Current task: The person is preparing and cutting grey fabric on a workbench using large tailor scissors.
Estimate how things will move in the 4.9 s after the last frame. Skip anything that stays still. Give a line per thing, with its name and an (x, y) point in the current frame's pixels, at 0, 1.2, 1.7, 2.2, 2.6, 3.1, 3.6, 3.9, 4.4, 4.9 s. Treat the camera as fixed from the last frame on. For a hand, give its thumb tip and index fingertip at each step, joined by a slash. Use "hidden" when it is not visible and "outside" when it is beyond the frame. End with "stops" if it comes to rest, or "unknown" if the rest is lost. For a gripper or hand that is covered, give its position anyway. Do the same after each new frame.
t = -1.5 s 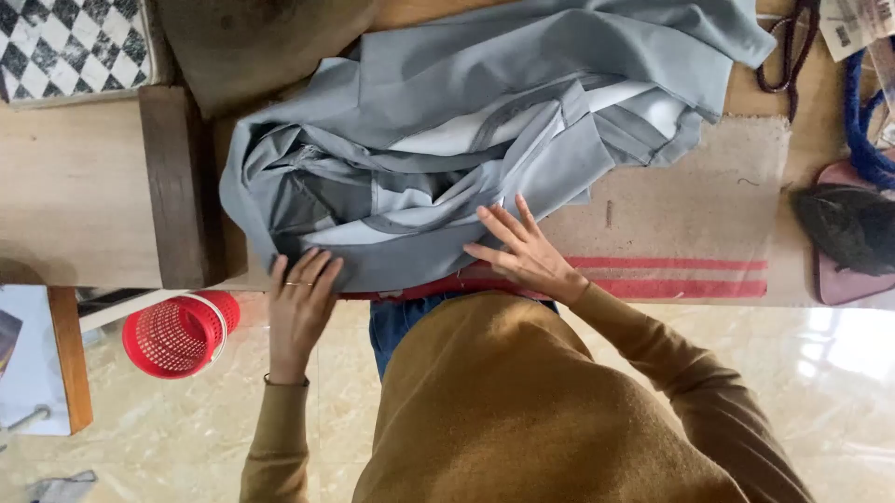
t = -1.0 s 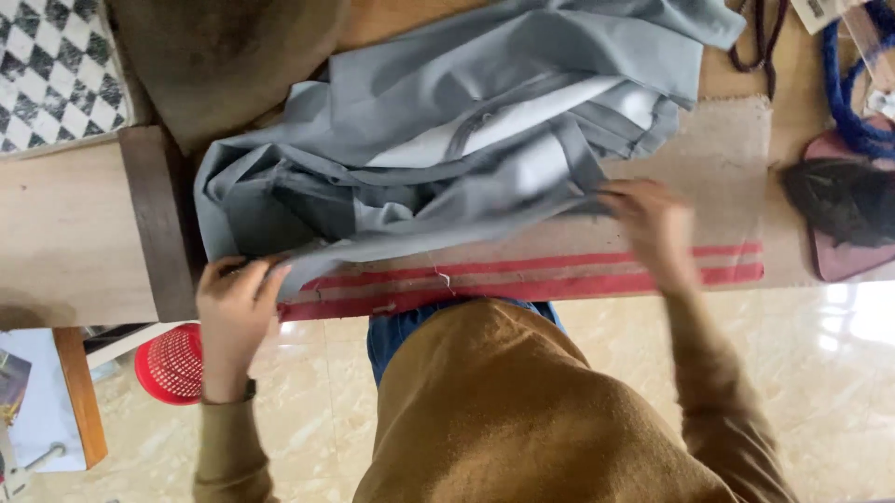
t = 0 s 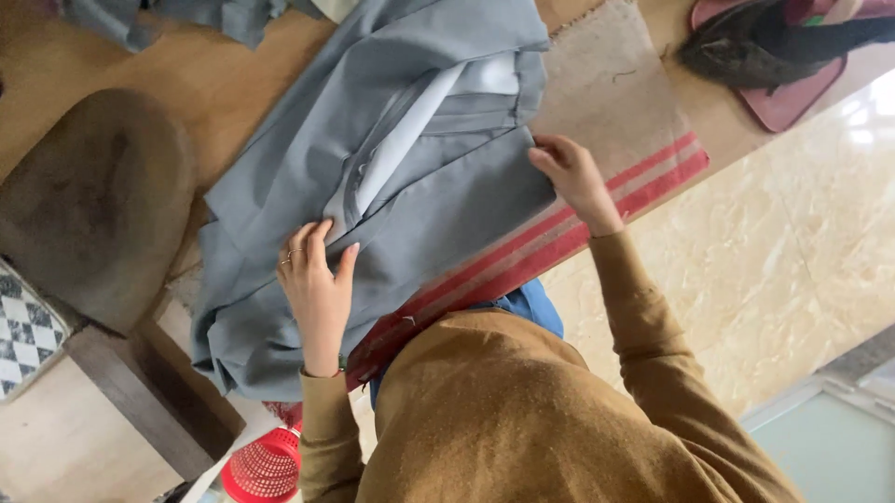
grey jacket with pale lining: (380, 175) (379, 186) (376, 188) (373, 189) (370, 186) (369, 187) (373, 186) (366, 191) stops
left hand: (355, 246)/(330, 223) (516, 179)/(517, 177) (503, 168)/(509, 171) (520, 168)/(519, 164) (428, 180)/(418, 191) (431, 218)/(412, 167) (323, 261)/(323, 275) (359, 293)/(358, 272) (466, 219)/(445, 203) (450, 194)/(456, 192)
right hand: (529, 148)/(535, 139) (523, 176)/(526, 175) (520, 177)/(522, 169) (535, 156)/(524, 165) (542, 119)/(516, 115) (512, 141)/(504, 131) (504, 202)/(496, 204) (509, 207)/(510, 203) (527, 204)/(525, 196) (512, 168)/(488, 169)

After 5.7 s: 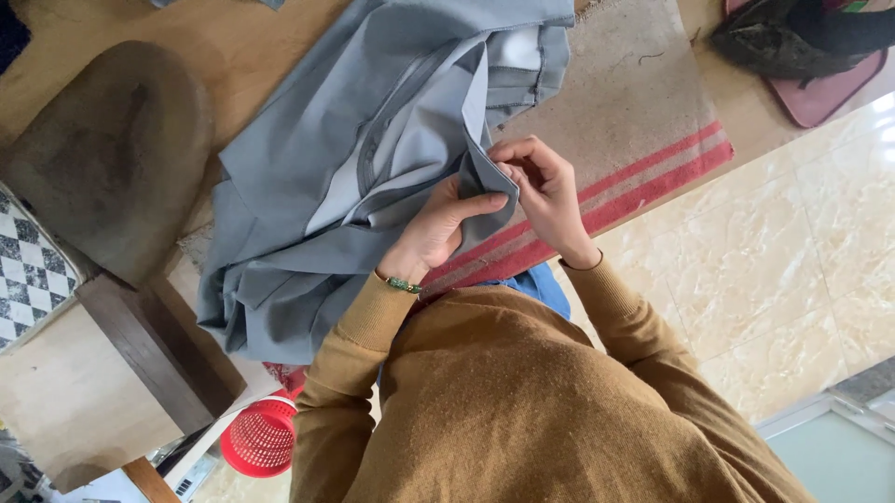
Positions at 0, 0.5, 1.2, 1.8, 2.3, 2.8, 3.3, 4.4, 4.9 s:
left hand: (509, 194)/(504, 178) (516, 187)/(513, 181) (515, 203)/(506, 192) (494, 205)/(472, 212) (406, 167)/(426, 171) (457, 184)/(461, 200) (507, 237)/(499, 216) (498, 195)/(485, 169) (466, 171)/(479, 183)
right hand: (500, 163)/(494, 154) (495, 169)/(490, 165) (496, 152)/(490, 162) (509, 163)/(503, 172) (483, 207)/(474, 204) (468, 189)/(480, 191) (525, 119)/(506, 119) (512, 146)/(508, 170) (485, 197)/(492, 196)

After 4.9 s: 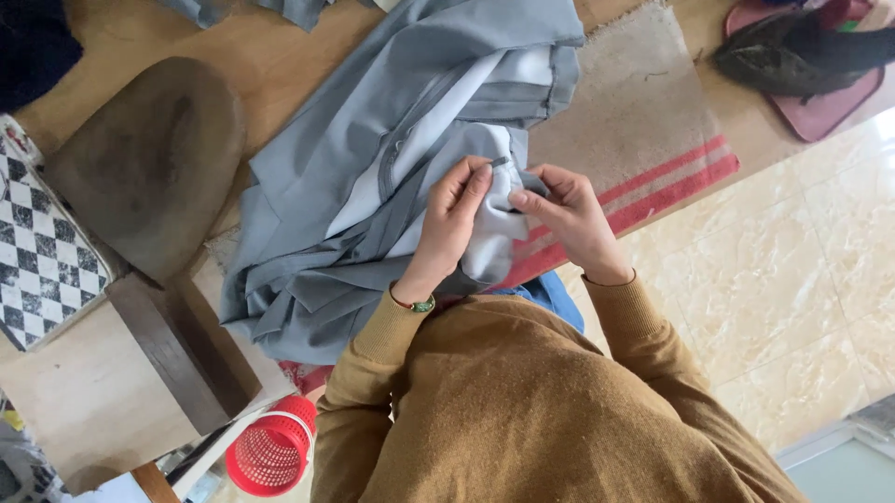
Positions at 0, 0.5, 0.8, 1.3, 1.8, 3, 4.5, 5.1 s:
grey jacket with pale lining: (392, 168) (403, 165) (417, 149) (429, 130) (432, 119) (434, 124) stops
large tailor scissors: hidden hidden outside outside (679, 47) (641, 134) (618, 147) (640, 160)
left hand: (483, 170)/(496, 183) (547, 169)/(536, 167) (553, 119)/(539, 115) (534, 108)/(520, 112) (548, 94)/(547, 102) (561, 125)/(558, 123) (525, 116)/(526, 117) (529, 107)/(534, 102)
right hand: (502, 194)/(508, 194) (565, 171)/(578, 153) (600, 79)/(605, 63) outside (668, 130)/(662, 94) (660, 194)/(639, 136) (629, 212)/(608, 154) (640, 216)/(630, 173)

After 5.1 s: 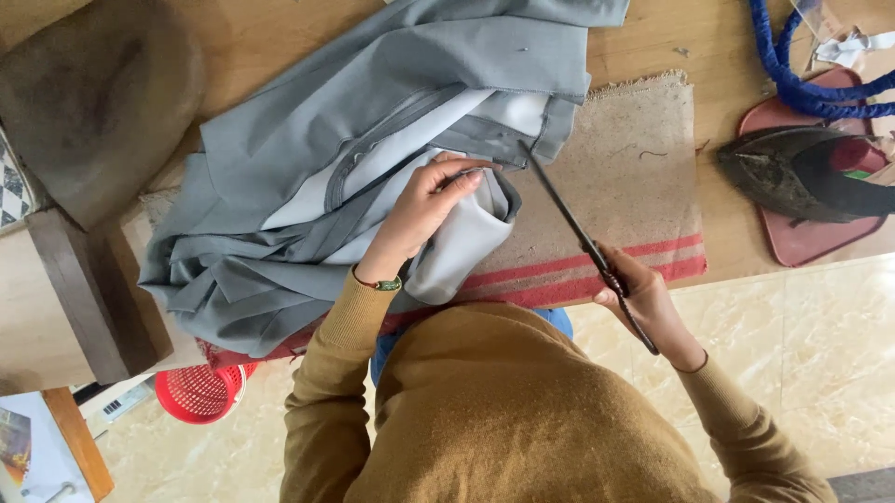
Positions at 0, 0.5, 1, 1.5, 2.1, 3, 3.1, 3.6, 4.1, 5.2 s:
large tailor scissors: (592, 251) (622, 233) (619, 221) (622, 224) (620, 228) (619, 231) (620, 231) (621, 233) (622, 237) (630, 231)
left hand: (484, 172)/(495, 165) (492, 193)/(496, 205) (477, 238)/(475, 243) (496, 219)/(502, 220) (500, 230)/(499, 223) (496, 243)/(503, 231) (492, 242)/(492, 207) (498, 244)/(500, 241) (497, 246)/(499, 248) (497, 218)/(506, 205)
right hand: (583, 297)/(591, 248) (627, 272)/(651, 214) (619, 262)/(647, 203) (619, 272)/(647, 206) (637, 259)/(649, 208) (645, 249)/(644, 206) (661, 238)/(643, 205) (674, 239)/(643, 207) (648, 252)/(644, 211) (632, 280)/(644, 213)

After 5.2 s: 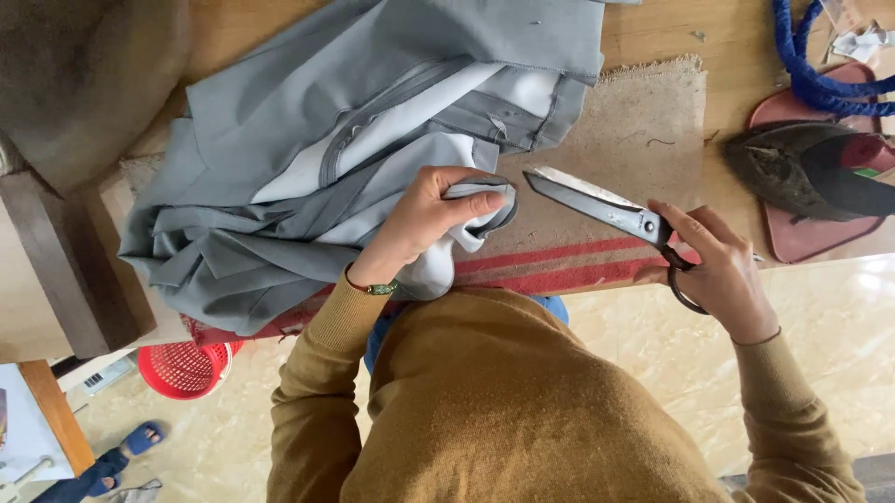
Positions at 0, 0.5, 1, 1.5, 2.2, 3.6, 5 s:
large tailor scissors: (636, 222) (609, 229) (624, 227) (632, 224) (623, 222) (605, 226) (650, 110)
left hand: (504, 203)/(513, 189) (498, 196)/(502, 189) (483, 192)/(486, 194) (485, 205)/(483, 211) (491, 204)/(501, 186) (506, 192)/(510, 180) (458, 140)/(465, 133)
right hand: (635, 272)/(652, 204) (612, 281)/(628, 212) (636, 258)/(661, 209) (649, 247)/(673, 200) (627, 255)/(660, 199) (609, 275)/(619, 210) (610, 175)/(632, 122)

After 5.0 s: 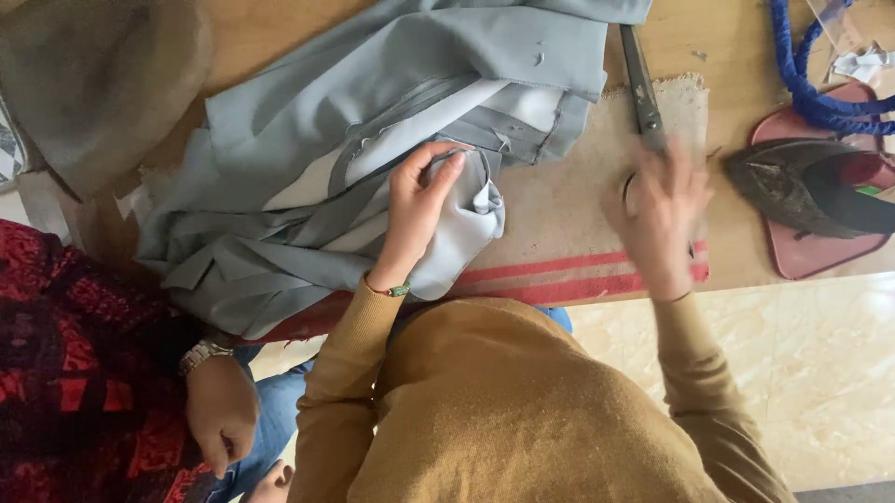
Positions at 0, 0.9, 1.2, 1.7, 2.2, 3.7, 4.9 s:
left hand: (462, 154)/(470, 147) (466, 222)/(480, 201) (518, 236)/(500, 192) (504, 204)/(513, 169) (499, 220)/(493, 185) (503, 199)/(494, 160) (494, 214)/(489, 191)
right hand: (612, 190)/(634, 139) (509, 187)/(523, 193) (497, 209)/(519, 218) (515, 221)/(515, 192) (524, 185)/(526, 175) (507, 190)/(509, 185) (504, 195)/(508, 193)

